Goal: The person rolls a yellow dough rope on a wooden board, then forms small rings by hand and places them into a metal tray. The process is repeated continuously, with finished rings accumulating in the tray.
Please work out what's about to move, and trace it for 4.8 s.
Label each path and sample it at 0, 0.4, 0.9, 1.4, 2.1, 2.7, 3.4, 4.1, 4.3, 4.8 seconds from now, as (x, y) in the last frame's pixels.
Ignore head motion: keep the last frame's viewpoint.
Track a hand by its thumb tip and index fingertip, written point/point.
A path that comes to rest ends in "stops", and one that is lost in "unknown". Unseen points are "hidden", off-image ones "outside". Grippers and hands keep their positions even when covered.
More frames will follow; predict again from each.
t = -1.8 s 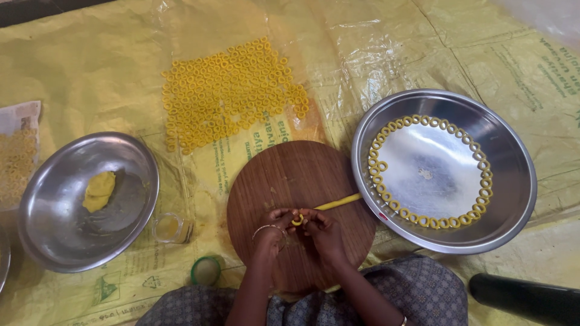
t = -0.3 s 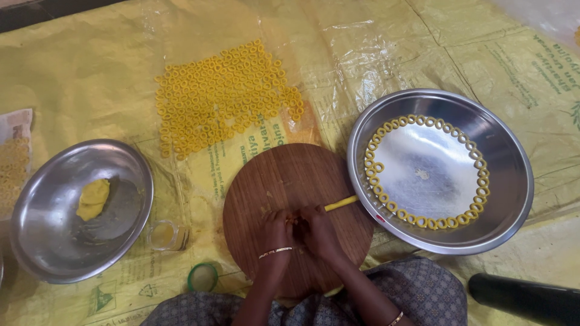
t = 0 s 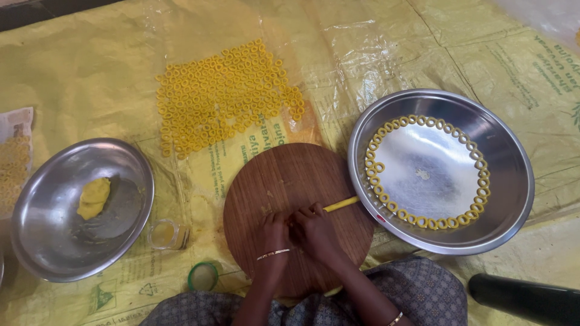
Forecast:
small yellow dough ring: hidden hidden (282, 212) (293, 210) (296, 209) (296, 212) (293, 214) (327, 212) (340, 204) (398, 171)
left hand: (284, 224)/(284, 219) (280, 224)/(279, 220) (280, 208)/(280, 205) (288, 203)/(291, 204) (295, 208)/(294, 204) (293, 209)/(292, 203) (288, 212)/(286, 205) (317, 209)/(317, 204) (326, 204)/(330, 196) (309, 200)/(307, 187)
right hand: (293, 230)/(292, 221) (289, 229)/(292, 225) (294, 224)/(292, 219) (299, 211)/(298, 205) (300, 210)/(299, 205) (301, 209)/(299, 206) (298, 211)/(288, 208) (332, 214)/(326, 211) (345, 205)/(342, 202) (399, 169)/(401, 167)

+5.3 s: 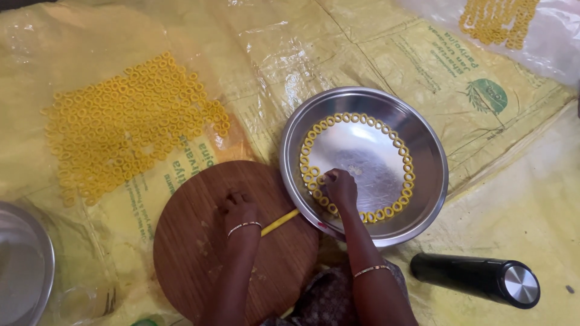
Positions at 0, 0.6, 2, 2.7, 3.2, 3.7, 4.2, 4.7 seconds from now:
yellow dough rope: (279, 222) (279, 222) (279, 222) (255, 237) (245, 250) (224, 259) (216, 267) (210, 250)
left hand: (246, 218)/(238, 193) (251, 217)/(242, 193) (252, 213)/(243, 193) (234, 230)/(231, 221) (224, 263)/(226, 250) (209, 263)/(210, 252) (201, 295)/(175, 257) (209, 261)/(196, 246)
right hand: (326, 176)/(326, 175) (329, 176)/(329, 175) (330, 185)/(331, 178) (278, 227)/(269, 214) (278, 231)/(268, 220) (260, 247)/(244, 239) (214, 290)/(204, 262) (198, 265)/(193, 237)

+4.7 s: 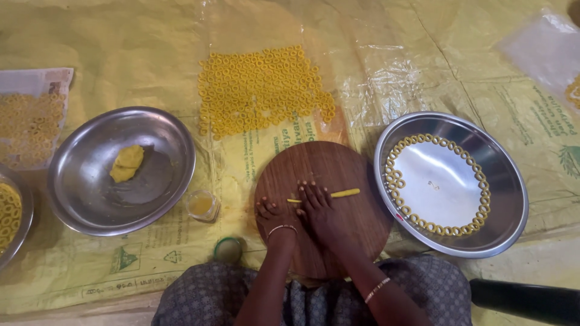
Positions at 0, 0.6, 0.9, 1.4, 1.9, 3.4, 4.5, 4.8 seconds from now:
yellow dough rope: (330, 196) (331, 197) (333, 205) (335, 206) (333, 203) (336, 198) (338, 197) (340, 207)
left hand: (293, 221)/(282, 207) (291, 225)/(279, 203) (292, 230)/(282, 208) (290, 228)/(276, 206) (291, 235)/(278, 210) (289, 243)/(275, 209) stops
right hand: (300, 212)/(303, 189) (303, 211)/(309, 188) (308, 228)/(314, 203) (311, 228)/(316, 203) (312, 224)/(316, 200) (319, 210)/(324, 188) (325, 209)/(329, 188) (327, 229)/(332, 204)

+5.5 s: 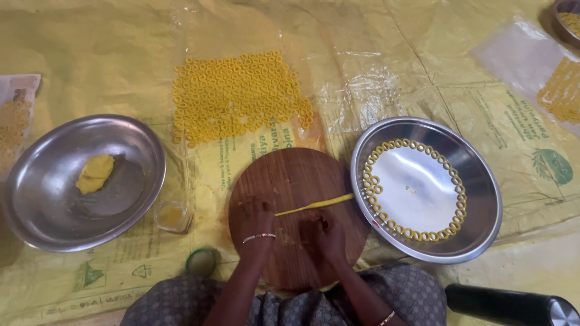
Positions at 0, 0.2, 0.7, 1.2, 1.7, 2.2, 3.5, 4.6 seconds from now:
yellow dough rope: (315, 205) (319, 205) (319, 203) (320, 202) (326, 199) (329, 198) stops
left hand: (266, 220)/(263, 208) (277, 221)/(279, 212) (289, 212)/(284, 210) (286, 207)/(279, 210) (290, 204)/(287, 210) (292, 203)/(291, 206) (287, 206)/(286, 202) (283, 199)/(283, 200)
right hand: (318, 221)/(314, 215) (311, 224)/(307, 217) (297, 227)/(299, 216) (294, 222)/(293, 221) (301, 216)/(299, 208) (301, 214)/(297, 207) (301, 213)/(297, 203) (291, 208)/(290, 201)

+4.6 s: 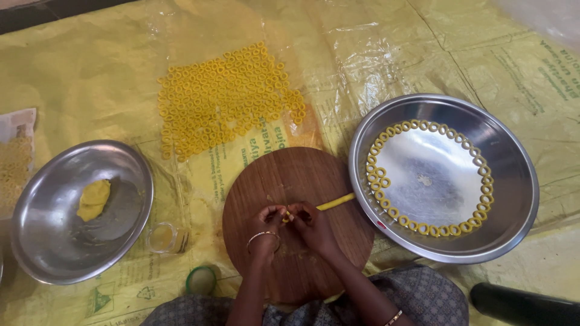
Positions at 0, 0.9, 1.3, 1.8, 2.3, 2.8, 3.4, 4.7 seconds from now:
small yellow dough ring: (286, 217) (292, 216) (295, 217) (295, 218) (296, 216) (296, 214) (298, 210) (401, 165)
right hand: (291, 217)/(291, 209) (297, 212)/(297, 206) (298, 212)/(298, 205) (299, 212)/(297, 205) (301, 211)/(299, 204) (301, 209)/(300, 203) (308, 203)/(306, 197) (391, 162)/(392, 158)

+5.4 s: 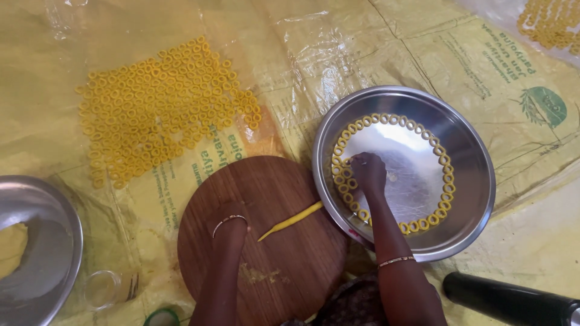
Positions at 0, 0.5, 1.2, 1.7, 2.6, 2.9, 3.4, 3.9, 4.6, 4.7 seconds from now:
yellow dough rope: (292, 220) (292, 220) (292, 220) (275, 244) (237, 272) (235, 269) (229, 276) (230, 268) (235, 277) (237, 267)
left hand: (242, 230)/(235, 218) (247, 228)/(237, 217) (241, 212)/(238, 214) (257, 242)/(252, 237) (229, 270)/(214, 242) (230, 279)/(208, 240) (239, 265)/(213, 243) (235, 264)/(216, 245) (234, 268)/(219, 242) (237, 274)/(221, 245)
right hand: (353, 160)/(354, 157) (356, 161)/(355, 158) (331, 168)/(329, 164) (311, 232)/(293, 215) (265, 275)/(253, 247) (233, 273)/(229, 245) (232, 279)/(230, 249) (233, 267)/(231, 239) (243, 283)/(241, 254) (242, 270)/(240, 242)

